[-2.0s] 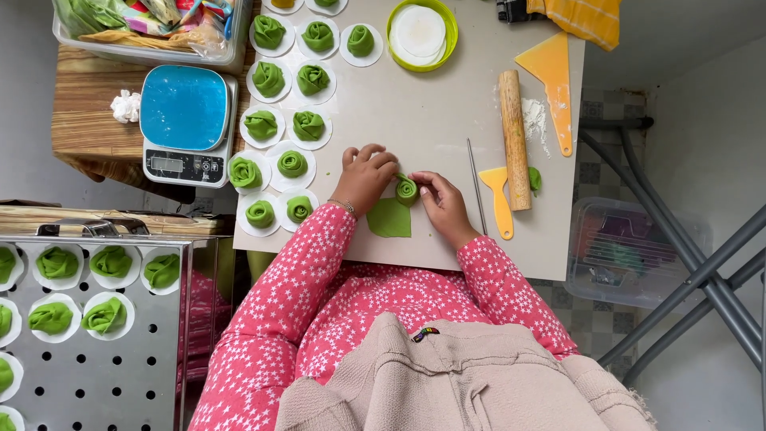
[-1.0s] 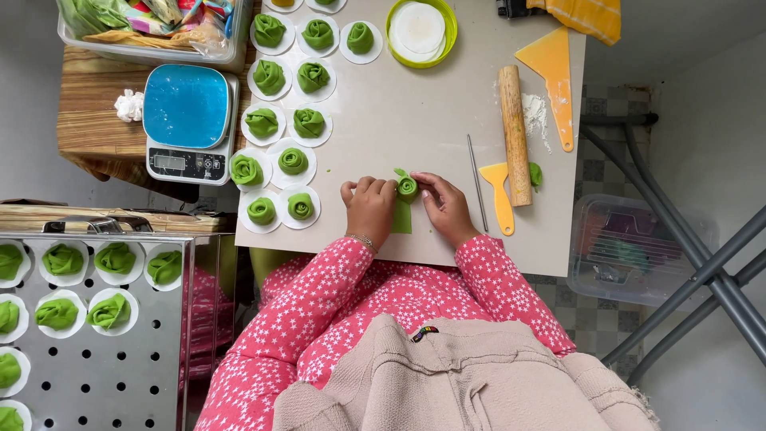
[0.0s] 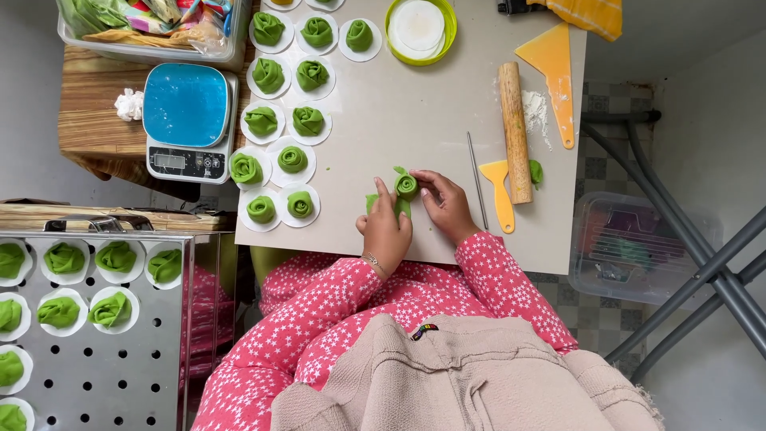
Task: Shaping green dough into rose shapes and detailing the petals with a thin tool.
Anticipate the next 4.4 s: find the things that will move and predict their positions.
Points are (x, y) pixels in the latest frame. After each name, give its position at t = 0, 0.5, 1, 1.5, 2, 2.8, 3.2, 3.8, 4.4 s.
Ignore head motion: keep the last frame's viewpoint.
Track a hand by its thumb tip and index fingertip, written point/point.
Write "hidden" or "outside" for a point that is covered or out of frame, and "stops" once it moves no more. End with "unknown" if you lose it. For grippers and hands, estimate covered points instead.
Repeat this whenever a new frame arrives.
left hand: (402, 216)/(377, 180) (417, 231)/(383, 187) (428, 239)/(393, 190) (389, 205)/(386, 178) (389, 195)/(380, 170) (402, 197)/(397, 169) stops
right hand: (423, 189)/(414, 175) (423, 190)/(413, 175) (423, 191)/(412, 175) (426, 188)/(413, 173) (425, 187)/(415, 171) (427, 187)/(413, 172) (418, 193)/(411, 172) (413, 197)/(409, 176) (410, 201)/(410, 172)

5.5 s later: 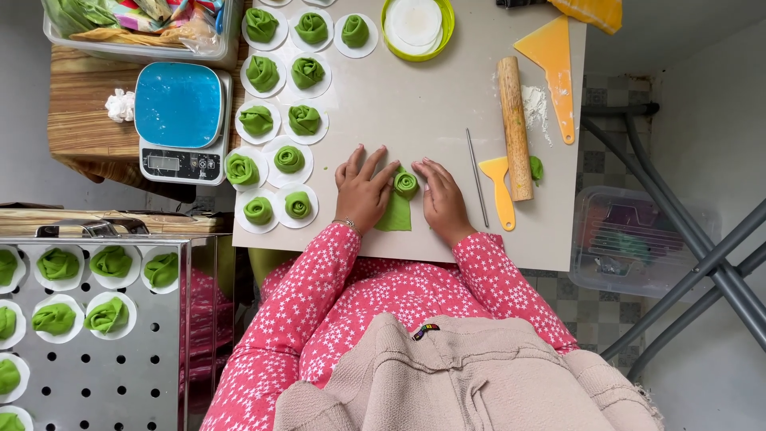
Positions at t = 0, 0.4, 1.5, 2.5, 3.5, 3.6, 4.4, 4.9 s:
left hand: (390, 181)/(398, 164) (386, 181)/(395, 173) (391, 182)/(399, 176) stops
right hand: (430, 185)/(416, 165) (433, 185)/(412, 164) (433, 179)/(411, 159) (402, 200)/(409, 161) stops

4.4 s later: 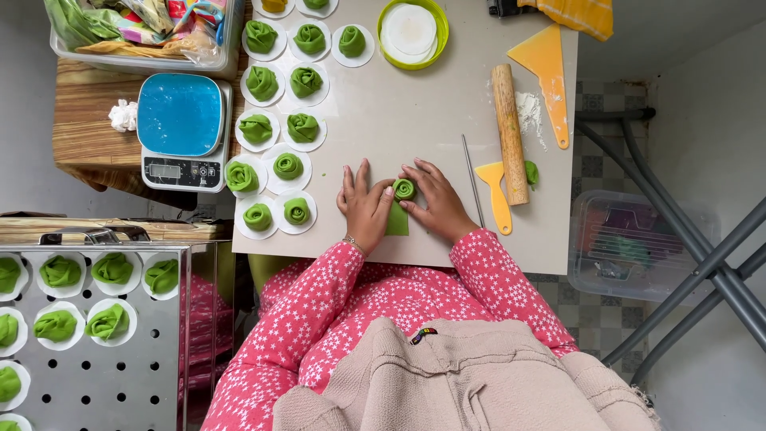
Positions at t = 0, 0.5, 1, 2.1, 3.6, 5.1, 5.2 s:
left hand: (391, 189)/(394, 183) (391, 196)/(393, 186) (393, 196)/(394, 182) (390, 199)/(390, 183) (365, 228)/(353, 205) (371, 212)/(366, 203) (374, 217)/(371, 209)
right hand: (402, 204)/(403, 168) (402, 205)/(406, 168) (402, 207)/(405, 168) (405, 205)/(412, 168) (424, 226)/(433, 199) (394, 258)/(381, 238) (395, 257)/(381, 238)

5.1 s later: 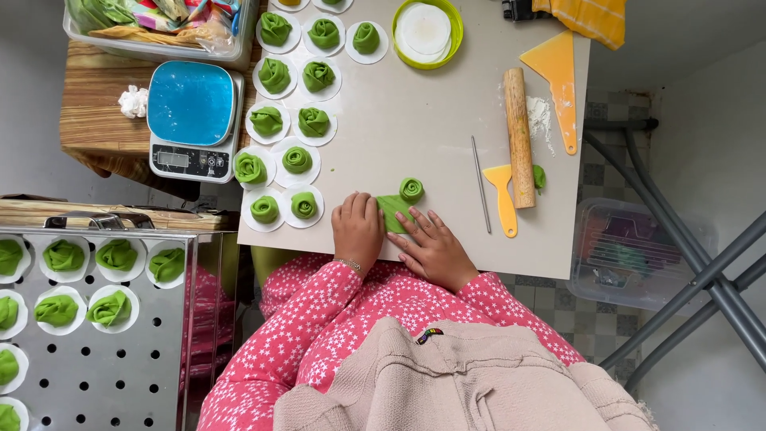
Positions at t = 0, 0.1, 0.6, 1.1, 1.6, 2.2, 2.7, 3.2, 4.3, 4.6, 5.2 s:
left hand: (378, 210)/(374, 201) (382, 215)/(379, 207) (379, 227)/(383, 219) (382, 230)/(384, 225) (381, 224)/(382, 223) (380, 227)/(381, 226) (381, 232)/(381, 230) (384, 227)/(386, 224) (387, 220)/(386, 216) (382, 217)/(383, 215) (383, 215)/(387, 211)
right hand: (400, 256)/(387, 236) (401, 256)/(388, 236) (388, 235)/(385, 217) (387, 231)/(387, 221) (388, 232)/(388, 222) (387, 236)/(387, 221) (387, 240)/(387, 225) (390, 237)/(389, 218) (397, 227)/(399, 219) (392, 232)/(400, 218) (401, 230)/(409, 219)

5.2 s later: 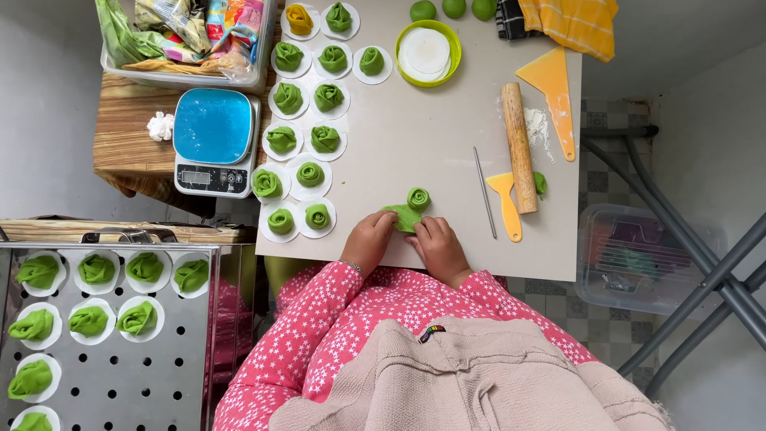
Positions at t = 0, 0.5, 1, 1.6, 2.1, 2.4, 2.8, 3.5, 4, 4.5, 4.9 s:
flat green dough piece: (405, 218) (407, 218) (406, 217) (409, 210) (409, 206) (413, 207) stops
left hand: (392, 223)/(396, 219) (391, 221)/(400, 213) (392, 217)/(395, 211) (396, 208)/(400, 202) (392, 210)/(402, 195) (395, 205)/(403, 197) (397, 200)/(403, 196) (396, 192)/(401, 190) (399, 186)/(408, 184) (401, 186)/(412, 186) (398, 197)/(403, 194)
right hand: (409, 237)/(416, 226) (420, 229)/(420, 220) (424, 226)/(423, 219) (434, 212)/(430, 210) (434, 214)/(432, 212) (435, 218)/(428, 215) (430, 217)/(427, 212) (435, 196)/(433, 193) (439, 193)/(435, 190) (440, 189)/(434, 188) (444, 205)/(436, 201)

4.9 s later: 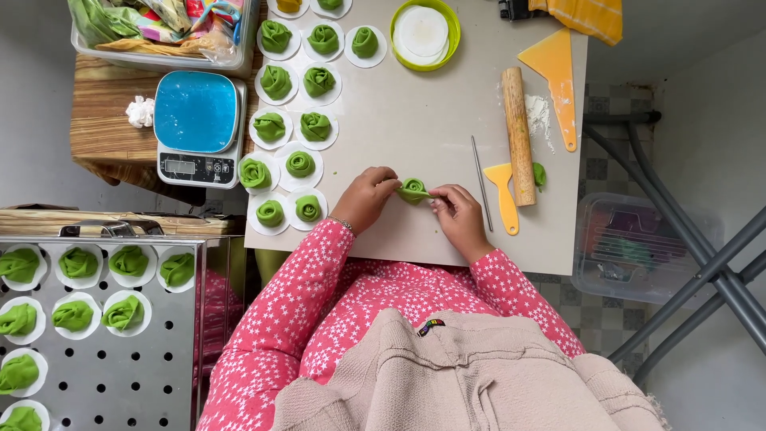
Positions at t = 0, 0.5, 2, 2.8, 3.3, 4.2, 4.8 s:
left hand: (392, 188)/(398, 185) (391, 193)/(391, 192) (396, 173)/(405, 169) (393, 168)/(405, 165) (396, 167)/(414, 150) (389, 174)/(410, 165) (396, 180)/(403, 170)
right hand: (440, 198)/(433, 194) (433, 199)/(430, 196) (427, 177)/(425, 169) (425, 183)/(416, 171) (423, 172)/(412, 167) (417, 168)/(415, 169) (417, 170)/(412, 168)

